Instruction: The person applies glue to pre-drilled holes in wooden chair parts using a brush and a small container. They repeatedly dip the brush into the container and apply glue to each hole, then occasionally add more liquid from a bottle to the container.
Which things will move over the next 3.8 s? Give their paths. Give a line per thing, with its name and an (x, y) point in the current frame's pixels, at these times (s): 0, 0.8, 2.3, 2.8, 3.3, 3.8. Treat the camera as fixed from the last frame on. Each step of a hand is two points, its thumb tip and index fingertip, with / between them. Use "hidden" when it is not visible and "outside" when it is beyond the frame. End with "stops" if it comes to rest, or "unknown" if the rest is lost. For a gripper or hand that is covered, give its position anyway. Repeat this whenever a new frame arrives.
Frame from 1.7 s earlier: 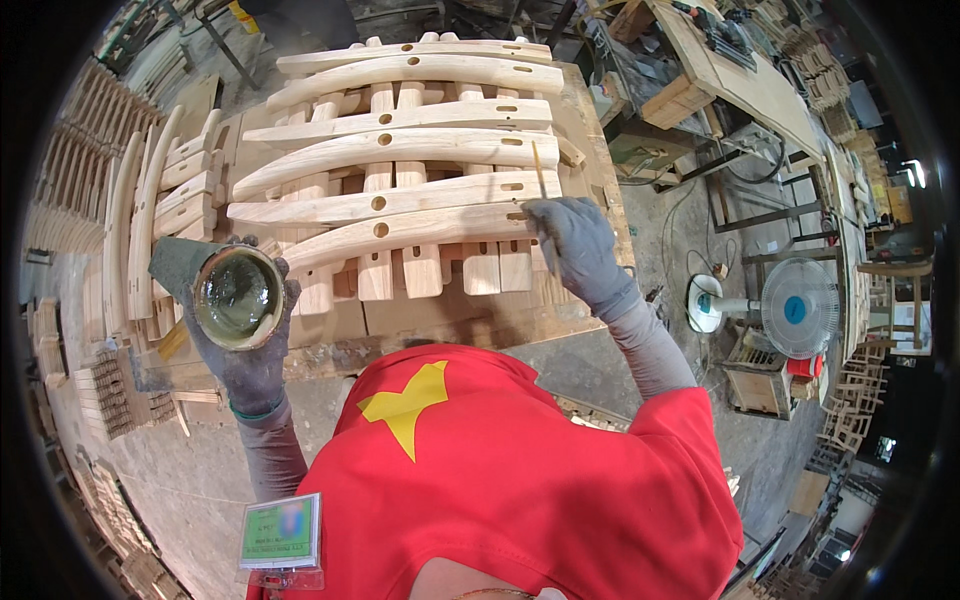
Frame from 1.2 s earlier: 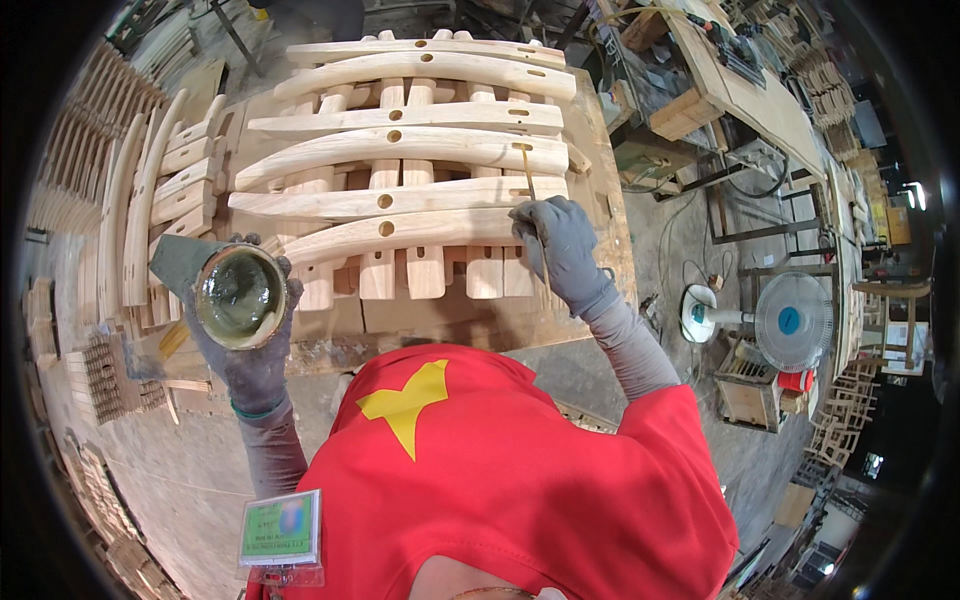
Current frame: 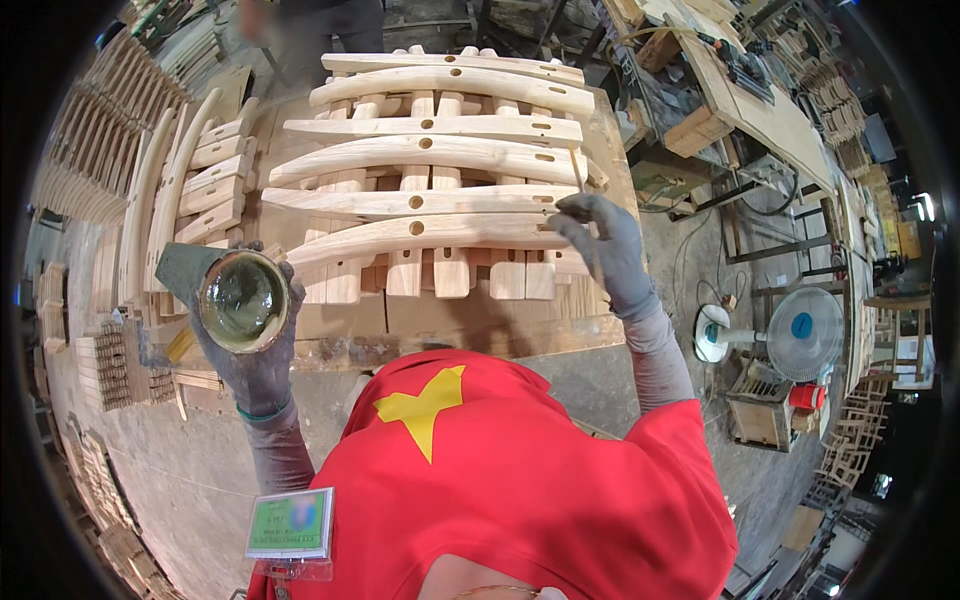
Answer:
white glue cup with green sheet: (240, 298) (243, 287) (235, 279) (270, 241) (234, 219) (285, 202)
thin glue applicator stick: (585, 210) (561, 205) (485, 294) (419, 274) (368, 272) (373, 271)
flat wooden stirring stick: (182, 342) (181, 332) (169, 311) (162, 289) (150, 308) (183, 282)
left hand: (284, 289)/(234, 251) (261, 279)/(240, 240) (223, 275)/(231, 230) (214, 248)/(240, 196) (226, 240)/(202, 205) (309, 228)/(252, 203)
right hand: (558, 225)/(563, 205) (541, 232)/(548, 214) (480, 297)/(474, 263) (386, 289)/(385, 265) (356, 281)/(344, 268) (368, 279)/(370, 256)

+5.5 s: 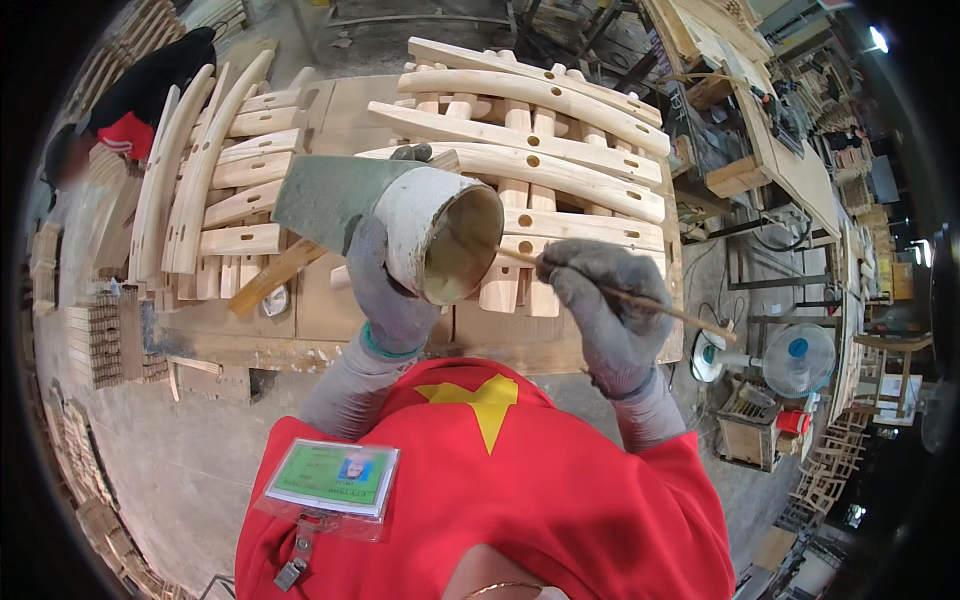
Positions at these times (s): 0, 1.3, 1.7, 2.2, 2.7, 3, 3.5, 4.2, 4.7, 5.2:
white glue cup with green sheet: (435, 234) (445, 208) (445, 208) (456, 254) (436, 237) (444, 230) (476, 230) (437, 234) (427, 212) (431, 206)
thin glue applicator stick: (615, 292) (562, 222) (575, 212) (634, 314) (585, 332) (596, 342) (606, 316) (574, 351) (695, 257) (681, 227)
flat wooden stirring stick: (283, 270) (335, 235) (334, 238) (292, 272) (268, 289) (270, 281) (330, 252) (285, 290) (319, 248) (328, 234)
left hand: (399, 239)/(396, 191) (399, 192)/(421, 163) (394, 193)/(417, 164) (406, 249)/(418, 185) (368, 256)/(372, 186) (417, 237)/(379, 175) (465, 243)/(433, 183) (359, 239)/(403, 176) (410, 213)/(399, 175) (383, 190)/(409, 160)
right hand: (558, 290)/(570, 268) (529, 227)/(546, 225) (542, 223)/(546, 220) (565, 299)/(580, 277) (571, 350)/(595, 333) (575, 350)/(590, 333) (588, 327)/(593, 311) (567, 358)/(579, 342) (703, 253)/(698, 249) (690, 216)/(685, 219)

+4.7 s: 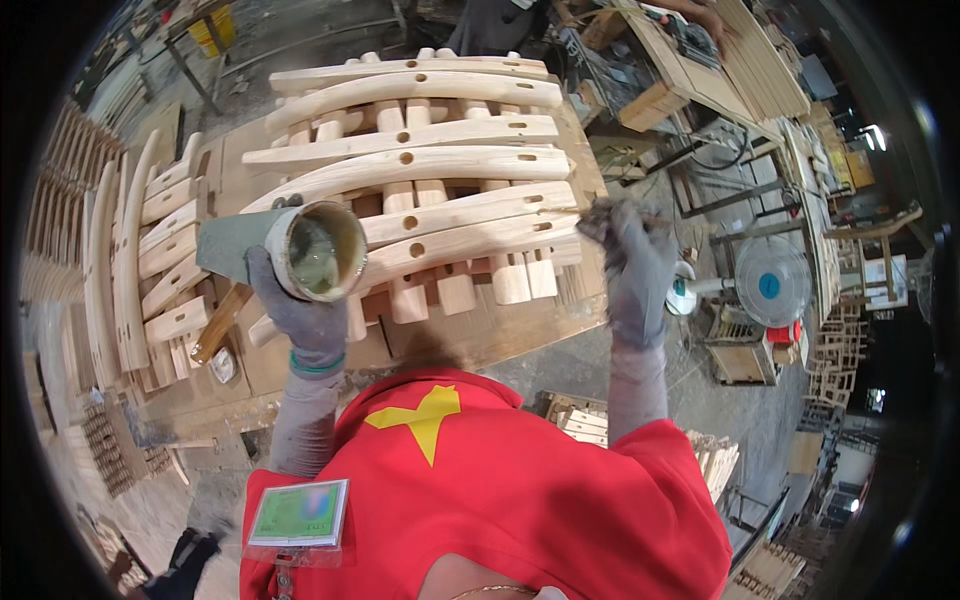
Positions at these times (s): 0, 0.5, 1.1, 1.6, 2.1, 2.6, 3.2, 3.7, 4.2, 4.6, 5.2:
white glue cup with green sheet: (314, 250) (321, 242) (326, 240) (327, 235) (341, 269) (326, 266) (338, 243) stops
thin glue applicator stick: (607, 217) (595, 187) (586, 172) (614, 178) (529, 302) (481, 333) (621, 216) (611, 212) (590, 197) (604, 196) (620, 211)
flat wooden stirring stick: (225, 315) (233, 298) (235, 295) (235, 295) (205, 356) (195, 366) (241, 307) stops
left hand: (296, 258)/(280, 222) (270, 242)/(291, 202) (276, 239)/(296, 203) (276, 239)/(293, 206) (267, 275)/(301, 206) (248, 286)/(282, 195) (326, 249)/(291, 225) (331, 247)/(292, 223) (296, 244)/(303, 209) (322, 253)/(297, 233) (318, 251)/(302, 225)
right hand: (616, 211)/(610, 207) (601, 172)/(598, 177) (562, 175)/(569, 178) (595, 179)/(596, 175) (462, 313)/(466, 290) (465, 349)/(466, 325) (618, 208)/(614, 206) (607, 201)/(604, 202) (566, 210)/(566, 203) (569, 206)/(574, 204) (603, 212)/(605, 204)

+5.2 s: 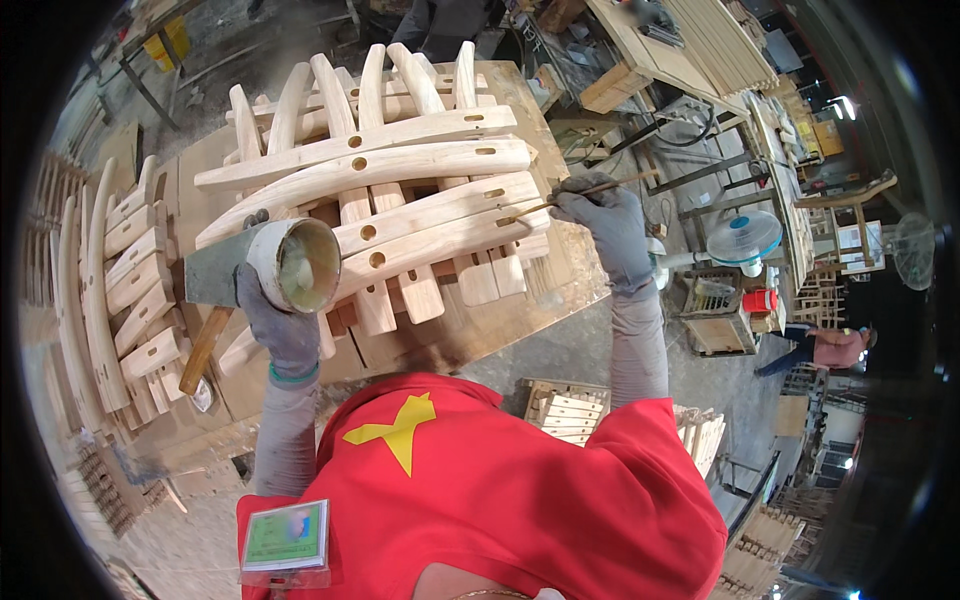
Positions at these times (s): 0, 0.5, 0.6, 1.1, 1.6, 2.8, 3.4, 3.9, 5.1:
white glue cup with green sheet: (293, 265) (235, 290) (208, 313) (164, 356) (172, 474) outside (143, 580) (123, 489) (227, 336)
thin glue applicator stick: (578, 195) (432, 144) (423, 125) (391, 60) hidden hidden hidden hidden (413, 329)
flat wooden stirring stick: (209, 342) (177, 374) (163, 399) (154, 441) (201, 552) outside outside (160, 552) (155, 455)
curved wooden chair leg: (360, 141) (360, 141) (356, 145) (313, 87) (349, 66) stops
curved wooden chair leg: (362, 168) (362, 168) (357, 171) (315, 113) (355, 85) stops
curved wooden chair leg: (372, 231) (372, 231) (372, 231) (372, 231) (300, 252) (359, 130) stops
curved wooden chair leg: (379, 262) (379, 262) (379, 262) (379, 262) (318, 294) (365, 157) stops
curved wooden chair leg: hidden hidden hidden (78, 301) (78, 301) (113, 354) (127, 314) (324, 289) (336, 287)
curved wooden chair leg: (96, 285) (96, 285) (96, 285) (96, 285) (96, 285) (119, 329) (145, 335) (330, 327) (336, 327)
left hand: (272, 275)/(253, 250) (203, 304)/(196, 266) (171, 334)/(167, 292) (155, 370)/(134, 348) (162, 510)/(138, 463) outside (137, 578)/(128, 562) (112, 508)/(98, 462) (160, 369)/(171, 279)
right hand: (560, 198)/(562, 189) (431, 177)/(414, 142) (401, 178)/(387, 127) (393, 92)/(379, 65) (418, 261)/(382, 196) (90, 302)/(91, 236) (97, 325)/(106, 266) (368, 345)/(312, 273) (369, 352)/(363, 322)

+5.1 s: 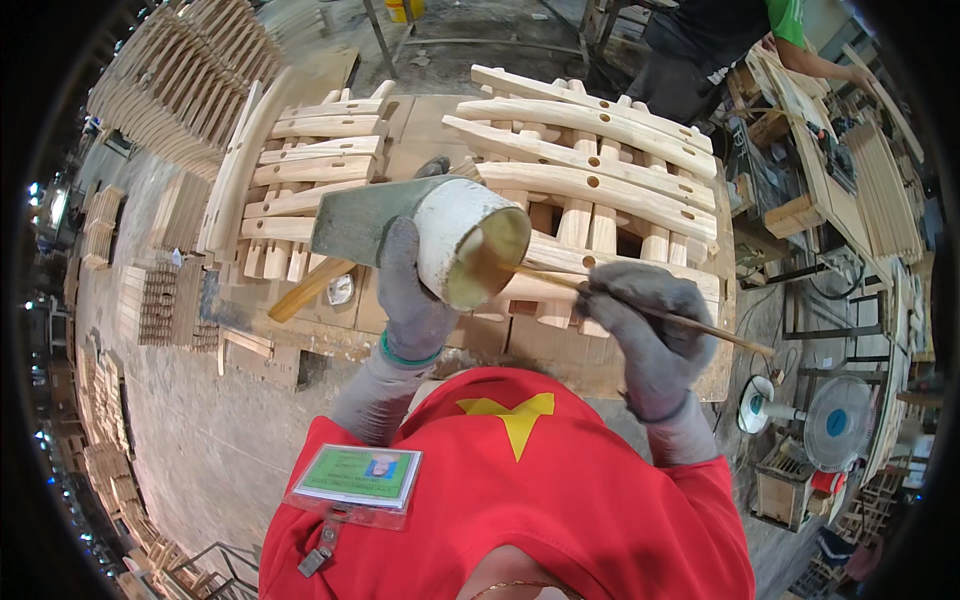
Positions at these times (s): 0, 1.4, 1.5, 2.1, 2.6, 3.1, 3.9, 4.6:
white glue cup with green sheet: (468, 243) (486, 231) (472, 232) (496, 241) (495, 240) (504, 256) (495, 251) (503, 247)
thin glue applicator stick: (645, 310) (597, 311) (612, 281) (627, 224) (630, 227) (643, 295) (619, 339) (623, 269)
flat wooden stirring stick: (315, 285) (346, 296) (350, 293) (387, 276) (389, 273) (376, 291) (371, 306) (395, 280)
left hand: (392, 225)/(437, 172) (414, 225)/(443, 174) (418, 222)/(448, 185) (446, 223)/(468, 198) (447, 226)/(470, 201) (451, 244)/(475, 203) (452, 243)/(459, 196) (455, 229)/(480, 204)
right hand: (600, 313)/(614, 287) (615, 313)/(626, 300) (641, 277)/(644, 269) (596, 240)/(610, 236) (601, 245)/(608, 240) (590, 300)/(600, 277) (627, 342)/(636, 333) (588, 278)/(605, 276)

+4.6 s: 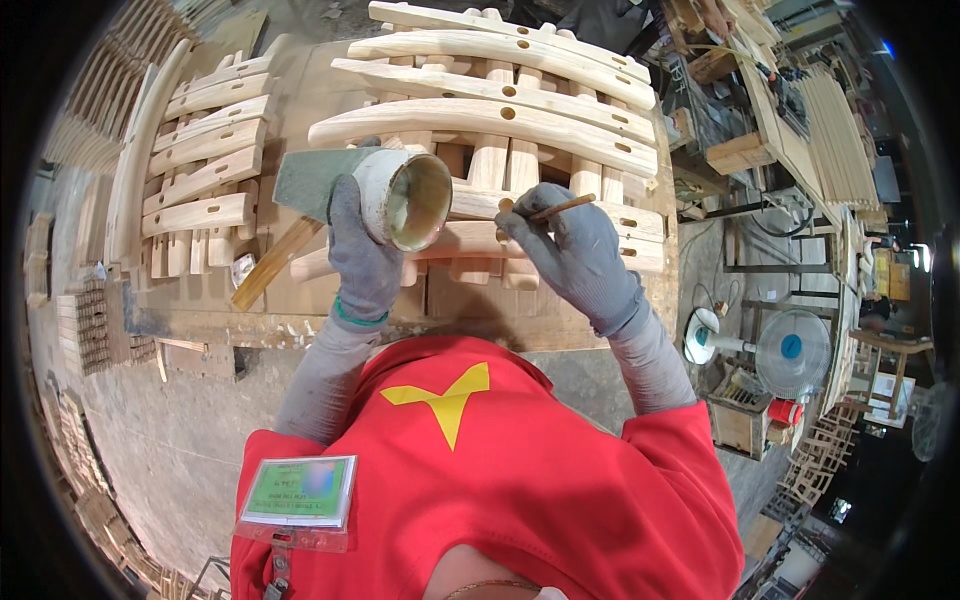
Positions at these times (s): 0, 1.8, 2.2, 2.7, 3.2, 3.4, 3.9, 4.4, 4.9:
white glue cup with green sheet: (401, 198) (360, 244) (295, 135) (327, 117) (255, 138) (237, 138) (269, 92) (350, 67) (243, 110)
thin glue applicator stick: (549, 211) (444, 156) (314, 145) (143, 162) outside outside hidden (92, 112) (146, 215)
flat wooden stirring stick: (281, 258) (554, 158) (720, 140) (542, 315) (584, 391) (398, 495) (461, 151) (535, 233) (413, 181)
left hand: (341, 185)/(371, 151) (323, 180)/(406, 138) (226, 112)/(279, 72) (202, 81)/(286, 29) (96, 161)/(214, 22) (144, 179)/(157, 83) (151, 41)/outside outside (177, 172)/(172, 94)
right hand: (506, 226)/(527, 221) (508, 159)/(523, 133) (724, 149)/(720, 106) (564, 353)/(505, 340) (518, 445)/(528, 437) (436, 520)/(367, 503) (586, 356)/(587, 261) (547, 294)/(560, 252) (504, 211)/(472, 192)

